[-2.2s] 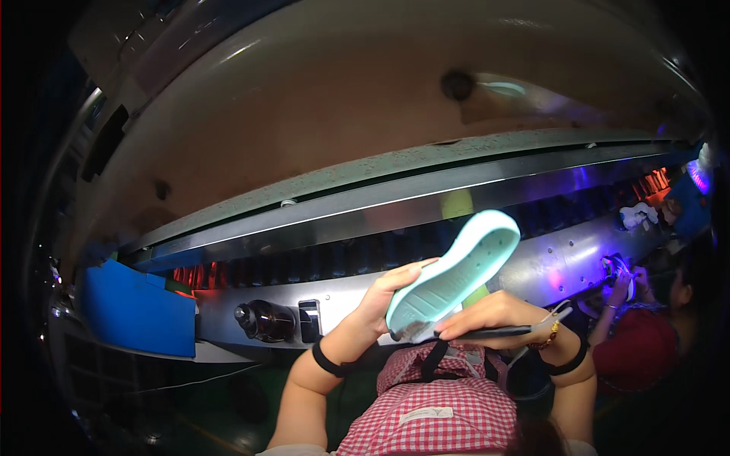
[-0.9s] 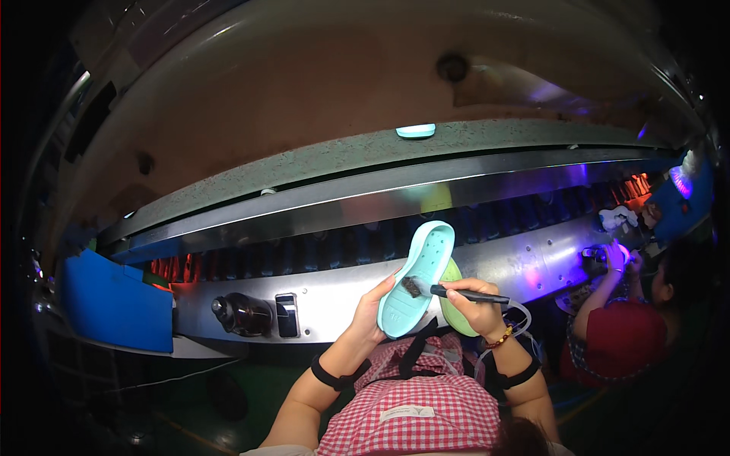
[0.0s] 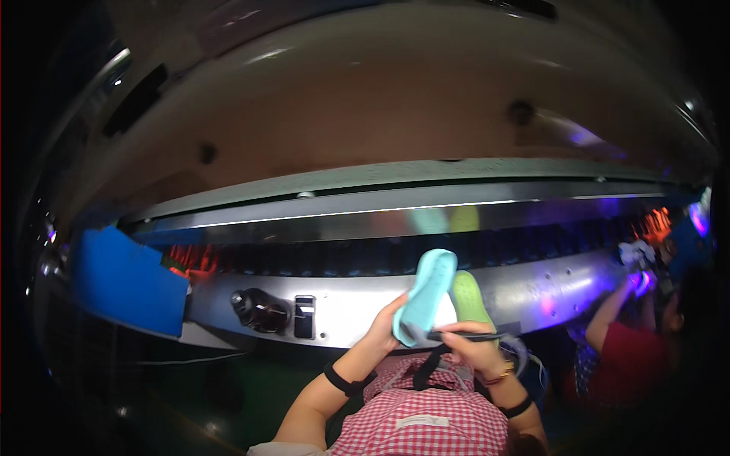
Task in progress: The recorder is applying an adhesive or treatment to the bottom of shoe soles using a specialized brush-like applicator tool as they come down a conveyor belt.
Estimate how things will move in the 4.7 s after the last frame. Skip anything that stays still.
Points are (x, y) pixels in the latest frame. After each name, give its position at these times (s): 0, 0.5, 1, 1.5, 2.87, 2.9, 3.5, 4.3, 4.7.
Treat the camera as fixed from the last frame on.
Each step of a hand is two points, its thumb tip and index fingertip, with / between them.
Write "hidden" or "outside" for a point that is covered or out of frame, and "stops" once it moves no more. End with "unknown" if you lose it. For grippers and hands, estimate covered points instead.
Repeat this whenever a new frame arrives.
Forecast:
black-handled applicator brush: (456, 336) (504, 314) (505, 318) (504, 302) (464, 343) (474, 333) (482, 327) (469, 341) (482, 353)
light blue shoe sole: (424, 296) hidden hidden hidden hidden hidden hidden hidden (208, 176)
light blue shoe sole: hidden hidden hidden (373, 224) (423, 307) (422, 307) (393, 283) (428, 269) (461, 307)
left hand: (404, 294)/(420, 289) (225, 187)/(244, 162) (395, 154)/(382, 145) (353, 266)/(355, 236) (379, 285)/(432, 283) (378, 284)/(430, 281) (331, 279)/(395, 254) (390, 288)/(431, 279) (426, 307)/(449, 305)
right hand: (451, 337)/(445, 329) (518, 314)/(510, 307) (506, 325)/(505, 309) (506, 307)/(503, 295) (449, 345)/(442, 331) (452, 337)/(447, 323) (464, 348)/(460, 335) (460, 348)/(452, 334) (471, 362)/(459, 352)

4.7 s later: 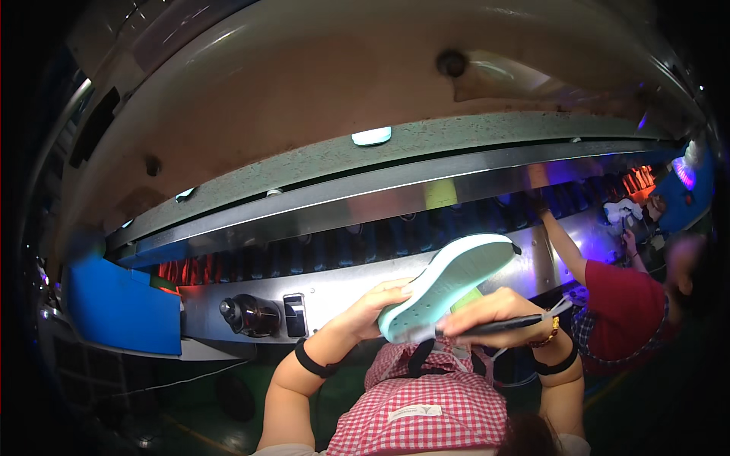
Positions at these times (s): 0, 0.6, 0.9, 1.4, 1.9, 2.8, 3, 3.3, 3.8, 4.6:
black-handled applicator brush: (473, 329) (481, 316) (480, 312) (485, 336) (435, 330) (402, 336) (398, 338) (420, 369) (502, 336) (491, 302)
light blue shoe sole: (445, 285) (434, 297) (429, 295) (412, 297) (399, 296) (387, 342) (383, 343) (394, 338) (459, 306) (475, 264)
left hand: (409, 289)/(433, 285) (395, 288)/(418, 292) (384, 283)/(410, 288) (354, 264)/(393, 274) (360, 278)/(412, 271) (342, 324)/(387, 310) (339, 324)/(384, 313) (351, 312)/(406, 309) (414, 278)/(469, 275) (374, 179)/(370, 171)
right hand: (463, 341)/(449, 331) (473, 332)/(458, 323) (472, 327)/(461, 316) (470, 346)/(462, 332) (429, 331)/(427, 322) (396, 341)/(392, 330) (392, 343)/(389, 332) (423, 366)/(416, 356) (494, 344)/(496, 331) (482, 308)/(490, 297)

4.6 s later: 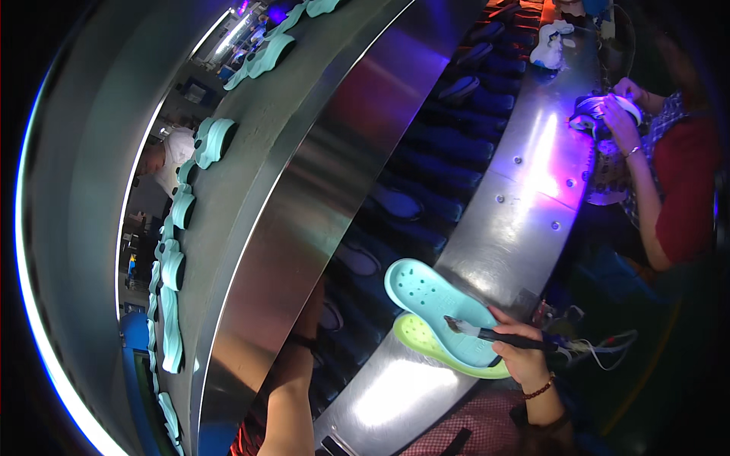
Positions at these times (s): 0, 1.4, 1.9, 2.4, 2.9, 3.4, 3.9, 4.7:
black-handled applicator brush: (498, 336) (523, 345) (496, 383) outside outside outside outside outside
light blue shoe sole: (443, 311) (462, 319) (418, 375) outside outside outside (237, 455) (238, 438)
orange-handled pliers: hidden (395, 367) (375, 395) stops
left hand: (319, 276)/(310, 271) (410, 371)/(404, 352) (427, 435)/(422, 412) outside/(284, 441) outside/(255, 449) outside outside/(234, 446) (231, 455)/(237, 431)
right hand: (490, 353)/(492, 333) (516, 358)/(520, 338) (497, 398)/(489, 376) outside outside outside outside outside

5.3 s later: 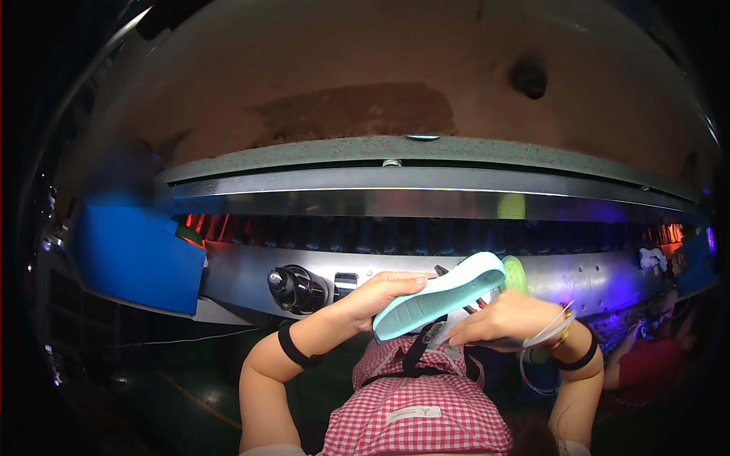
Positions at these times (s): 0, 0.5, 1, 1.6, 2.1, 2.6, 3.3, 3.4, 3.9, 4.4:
black-handled applicator brush: (462, 328) (503, 271) (516, 292) (516, 298) (483, 303) (438, 315) (462, 336) (477, 335) (475, 330) (473, 331)
light blue shoe sole: (440, 299) (443, 281) (322, 178) hidden hidden hidden hidden hidden hidden hidden
light blue shoe sole: (422, 137) hidden hidden (385, 175) (409, 285) (411, 279) (405, 285) (396, 279) (388, 268) (455, 275)
left hand: (427, 282)/(441, 279) (420, 274)/(444, 269) (282, 171)/(322, 151) (378, 172)/(369, 156) (384, 287)/(426, 273) (377, 270)/(422, 263) (360, 265)/(423, 260) (351, 265)/(419, 258) (324, 262)/(402, 242) (408, 283)/(434, 273)
right hand: (479, 338)/(456, 335) (496, 277)/(489, 266) (528, 299)/(517, 283) (513, 305)/(514, 289) (483, 310)/(476, 295) (433, 316)/(432, 307) (451, 340)/(445, 329) (454, 346)/(448, 335) (463, 343)/(454, 327) (459, 342)/(450, 327)

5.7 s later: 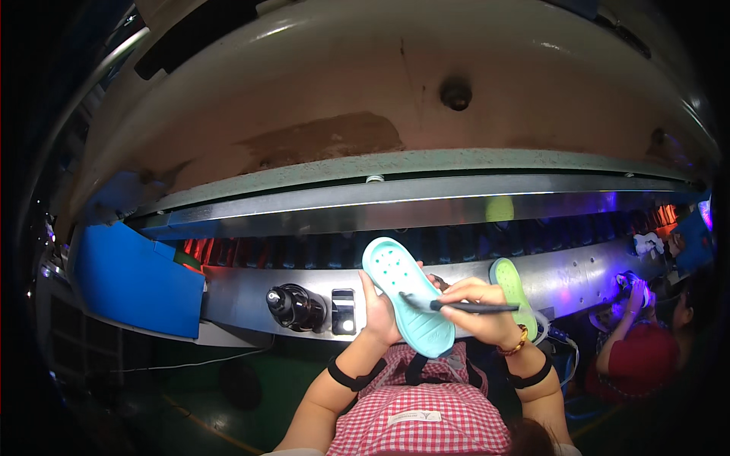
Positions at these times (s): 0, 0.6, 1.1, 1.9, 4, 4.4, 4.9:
black-handled applicator brush: (459, 306) (466, 317) (456, 315) (463, 349) (506, 290) (514, 308) (508, 290)
light blue shoe sole: (407, 296) (383, 284) (400, 253) (408, 248) hidden hidden hidden
left hand: (358, 269)/(424, 261) (327, 273)/(388, 248) (360, 278)/(403, 248) (361, 253)/(407, 242) unknown
right hand: (445, 317)/(443, 303) (450, 338)/(444, 324) (458, 323)/(451, 309) (450, 357)/(441, 346) (512, 297)/(505, 287) (520, 310)/(517, 302) (515, 294)/(510, 287)

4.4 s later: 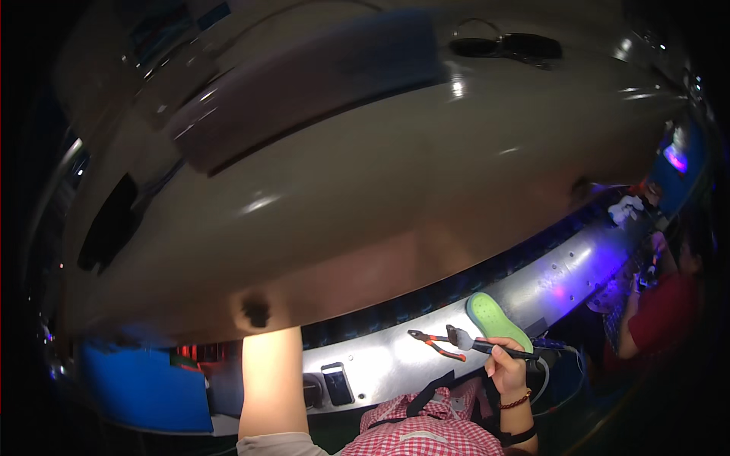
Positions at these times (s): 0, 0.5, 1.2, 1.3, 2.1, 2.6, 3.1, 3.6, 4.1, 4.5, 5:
black-handled applicator brush: (490, 348) (481, 333) (479, 327) (479, 327) (443, 356) (403, 383) (424, 408) (432, 416) (428, 386) (429, 416) (441, 408)
light blue shoe sole: hidden hidden hidden hidden (381, 368) (388, 366) (389, 382) (342, 376) (344, 355) (395, 362) (407, 384)
right hand: (497, 348)/(492, 341) (488, 334)/(482, 329) (478, 335)/(479, 323) (479, 334)/(479, 321) (445, 362)/(435, 353) (403, 387)/(397, 380) (415, 413)/(403, 406) (427, 420)/(415, 417) (431, 394)/(421, 387) (426, 424)/(410, 421) (449, 416)/(430, 414)

